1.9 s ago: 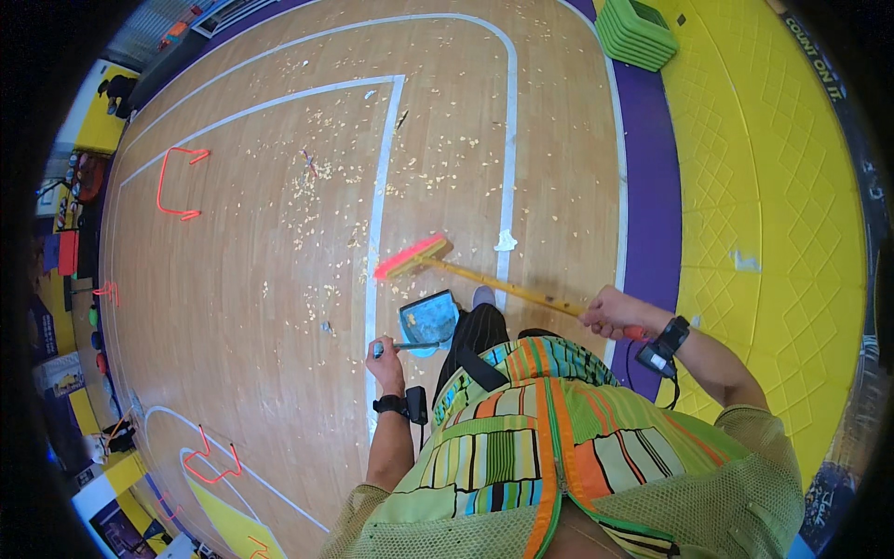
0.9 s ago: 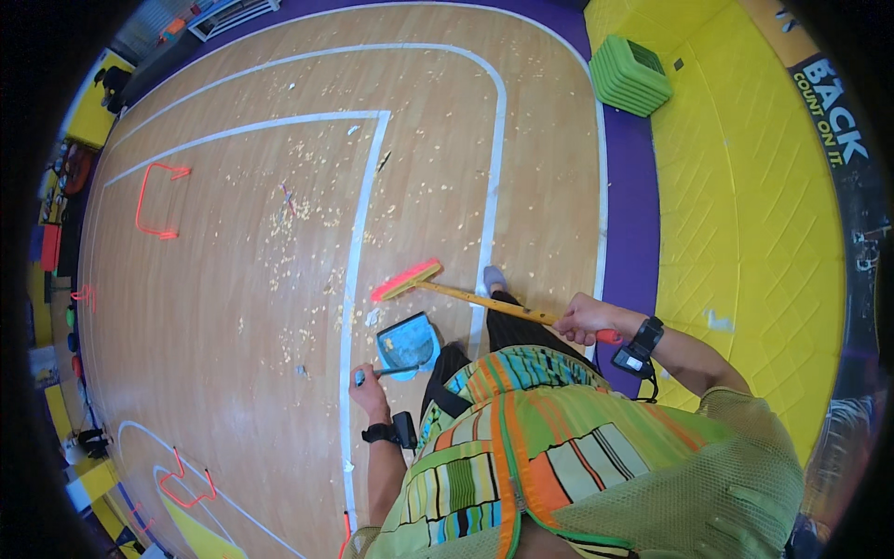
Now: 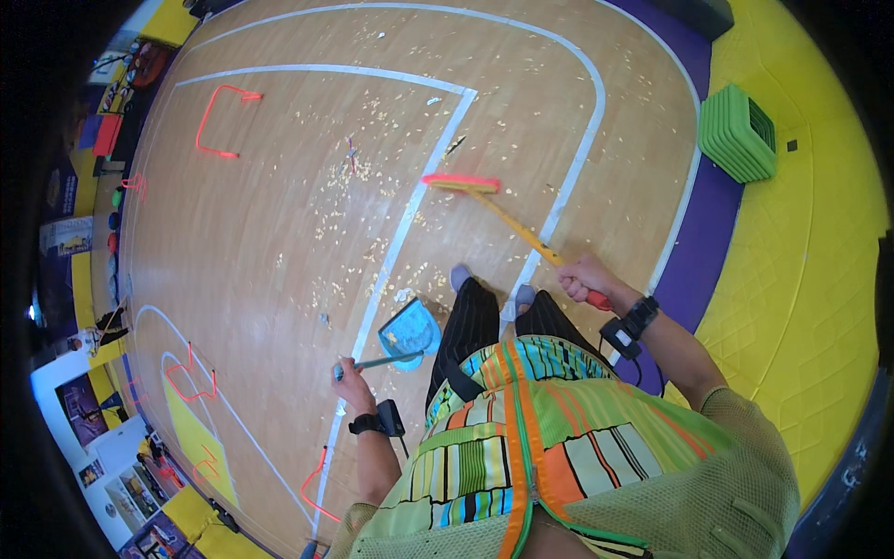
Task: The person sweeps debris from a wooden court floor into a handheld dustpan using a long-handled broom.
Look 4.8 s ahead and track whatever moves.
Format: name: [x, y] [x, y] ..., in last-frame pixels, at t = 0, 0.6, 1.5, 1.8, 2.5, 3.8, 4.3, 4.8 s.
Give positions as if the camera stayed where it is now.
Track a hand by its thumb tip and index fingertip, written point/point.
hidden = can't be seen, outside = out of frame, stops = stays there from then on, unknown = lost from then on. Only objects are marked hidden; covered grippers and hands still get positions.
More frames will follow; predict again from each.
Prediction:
yellow broom with pink bristles: [511, 224] [440, 174] [443, 90] [406, 109] [363, 95] [287, 108] [239, 173] [292, 113]
blue long-handled dustpan: [409, 334] [361, 258] [361, 248] [361, 238] [351, 241] [272, 223] [270, 230] [298, 232]
left hand: [345, 359]/[350, 359] [336, 267]/[340, 270] [341, 256]/[344, 259] [332, 253]/[336, 256] [308, 279]/[313, 281] [259, 241]/[262, 243] [251, 252]/[255, 254] [274, 247]/[277, 249]
right hand: [560, 271]/[567, 281] [483, 221]/[492, 227] [478, 105]/[484, 108] [457, 118]/[465, 121] [418, 91]/[427, 89] [305, 110]/[307, 107] [265, 131]/[270, 130] [316, 113]/[319, 110]

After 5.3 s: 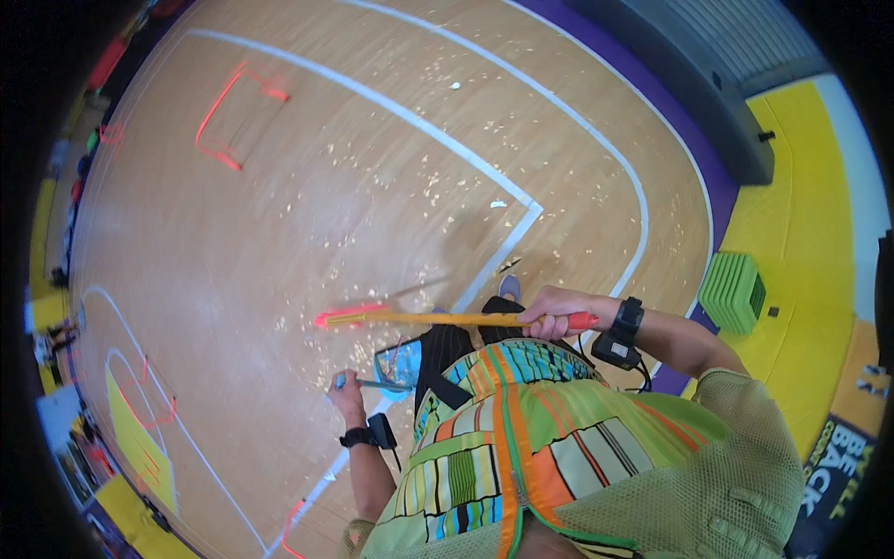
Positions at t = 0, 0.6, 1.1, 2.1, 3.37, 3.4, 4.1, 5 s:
yellow broom with pink bristles: [440, 319] [583, 210] [662, 273] [599, 151] [729, 232] [734, 239] [745, 178] [735, 137]
blue long-handled dustpan: [400, 368] [440, 330] [472, 266] [525, 150] [585, 146] [589, 146] [663, 128] [678, 109]
left hand: [351, 372]/[353, 373] [414, 307]/[412, 310] [421, 245]/[419, 247] [496, 125]/[492, 130] [565, 101]/[560, 104] [569, 99]/[563, 102] [652, 91]/[646, 92] [668, 90]/[666, 91]
right hand: [520, 316]/[531, 327] [604, 263]/[613, 275] [665, 334]/[667, 345] [643, 206]/[648, 218] [731, 270]/[731, 273] [733, 271]/[734, 275] [760, 228]/[759, 233] [755, 172]/[757, 176]

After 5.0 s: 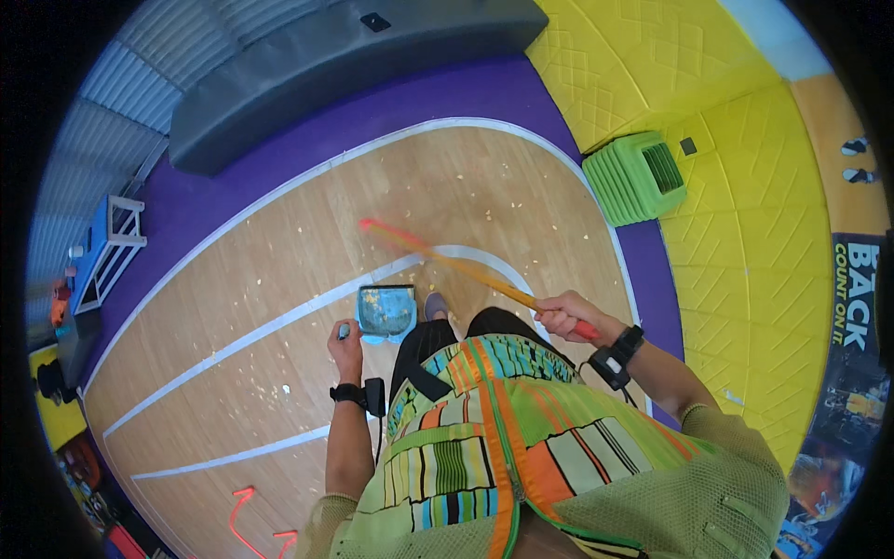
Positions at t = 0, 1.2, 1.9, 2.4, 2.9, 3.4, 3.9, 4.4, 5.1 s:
yellow broom with pink bristles: [468, 271] [434, 218] [321, 192] [313, 369] [213, 314] [226, 343] [193, 353] [170, 385] [213, 455]
blue long-handled dustpan: [386, 312] [381, 295] [359, 362] [342, 387] [337, 399] [316, 388] [294, 401] [274, 439] [284, 467]
left hand: [355, 322]/[356, 324] [347, 316]/[349, 319] [338, 387]/[342, 389] [337, 413]/[339, 413] [349, 421]/[353, 420] [323, 426]/[327, 425] [318, 451]/[322, 449] [295, 470]/[299, 467] [300, 484]/[302, 481]
right hand: [538, 304]/[544, 316] [521, 192]/[533, 199] [375, 200]/[388, 200] [341, 299]/[353, 296] [240, 281]/[244, 275] [243, 295]/[245, 286] [189, 295]/[187, 289] [181, 366]/[181, 364] [175, 415]/[168, 407]

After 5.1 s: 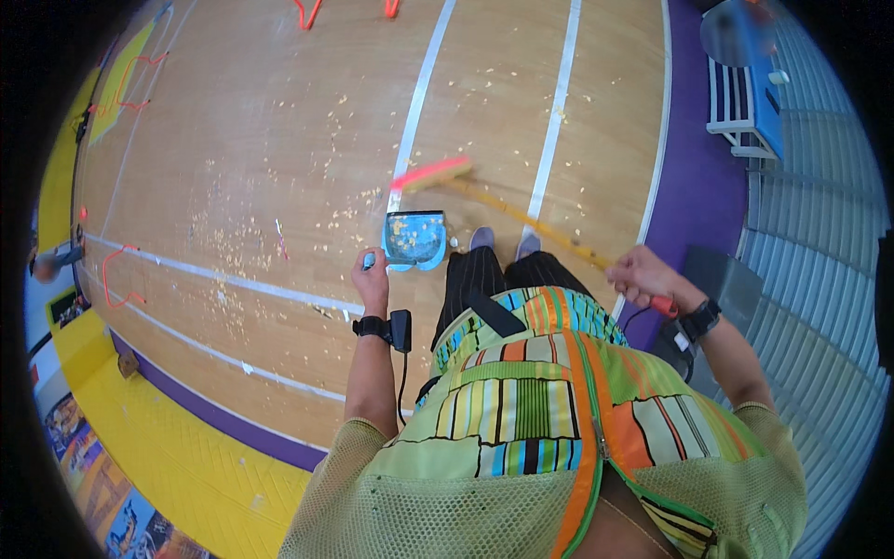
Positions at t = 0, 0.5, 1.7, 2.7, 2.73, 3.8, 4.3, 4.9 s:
yellow broom with pink bristles: [514, 212] [494, 140] [534, 71] [311, 212] [313, 220] [274, 100] [241, 125] [191, 186]
blue long-handled dustpan: [413, 239] [426, 249] [426, 262] [338, 266] [338, 266] [295, 184] [296, 221] [261, 276]
left hand: [380, 249]/[381, 251] [384, 267]/[386, 270] [374, 306]/[378, 308] [323, 293]/[326, 293] [323, 293]/[326, 293] [274, 213]/[279, 214] [280, 285]/[283, 284] [258, 321]/[261, 321]
right hand: [607, 272]/[622, 286] [552, 195]/[564, 205] [581, 99]/[593, 107] [362, 163]/[373, 156] [359, 161]/[368, 154] [325, 63]/[335, 54] [284, 69]/[295, 58] [220, 163]/[223, 156]

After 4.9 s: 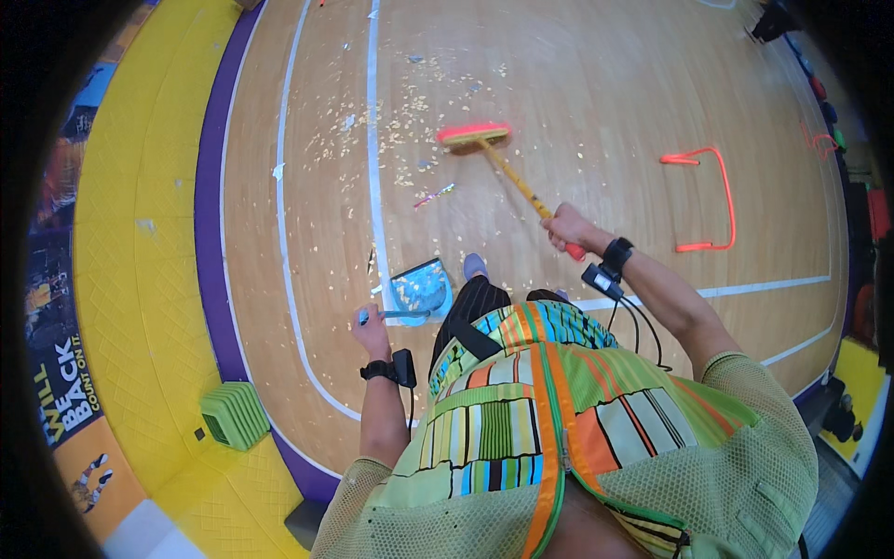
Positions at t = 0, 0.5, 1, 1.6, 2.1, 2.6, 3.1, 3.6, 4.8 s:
yellow broom with pink bristles: [511, 175] [446, 236] [472, 96] [394, 124] [395, 41] [314, 109] [307, 68] [277, 154] [270, 133]
blue long-handled dustpan: [419, 291] [395, 275] [378, 252] [360, 193] [319, 182] [303, 168] [298, 177] [293, 203] [266, 221]
left hand: [372, 307]/[373, 308] [363, 283]/[364, 284] [345, 252]/[348, 254] [326, 205]/[331, 208] [301, 188]/[302, 192] [294, 166]/[295, 169] [285, 184]/[287, 187] [273, 209]/[275, 212] [261, 218]/[261, 220]
right hand: [545, 227]/[554, 237] [540, 259]/[548, 271] [512, 124]/[519, 127] [484, 94]/[493, 97] [435, 45]/[439, 42] [369, 51]/[364, 57] [336, 59]/[341, 56] [314, 77]/[322, 81] [311, 62]/[314, 66]

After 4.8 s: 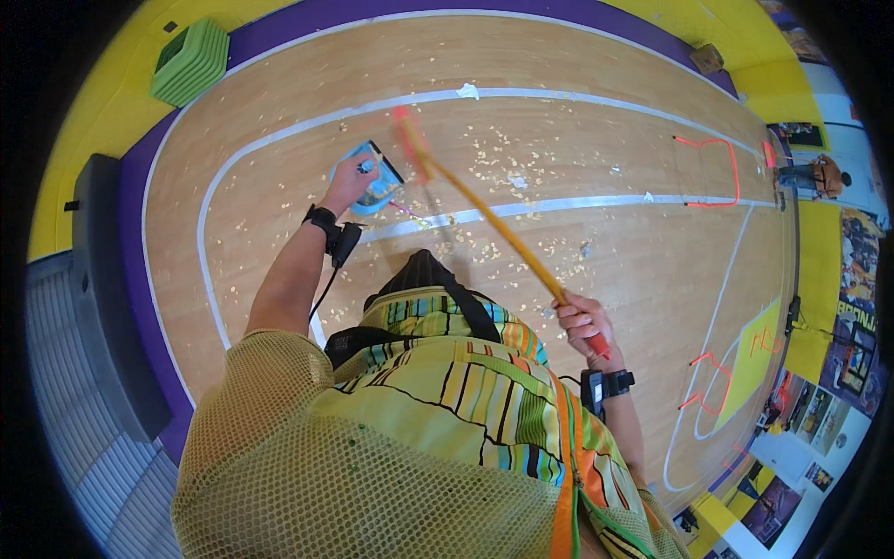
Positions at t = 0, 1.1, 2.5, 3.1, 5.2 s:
yellow broom with pink bristles: [486, 212] [457, 239] [610, 338] [625, 210] [606, 122]
blue long-handled dustpan: [372, 179] [321, 268] [473, 219] [502, 189] [468, 120]
left hand: [376, 171]/[374, 167] [327, 238]/[322, 237] [459, 201]/[456, 202] [474, 165]/[471, 167] [471, 95]/[465, 98]
right hand: [571, 292]/[561, 303] [544, 310]/[543, 325] [600, 367]/[599, 376] [642, 296]/[636, 299] [669, 189]/[667, 191]

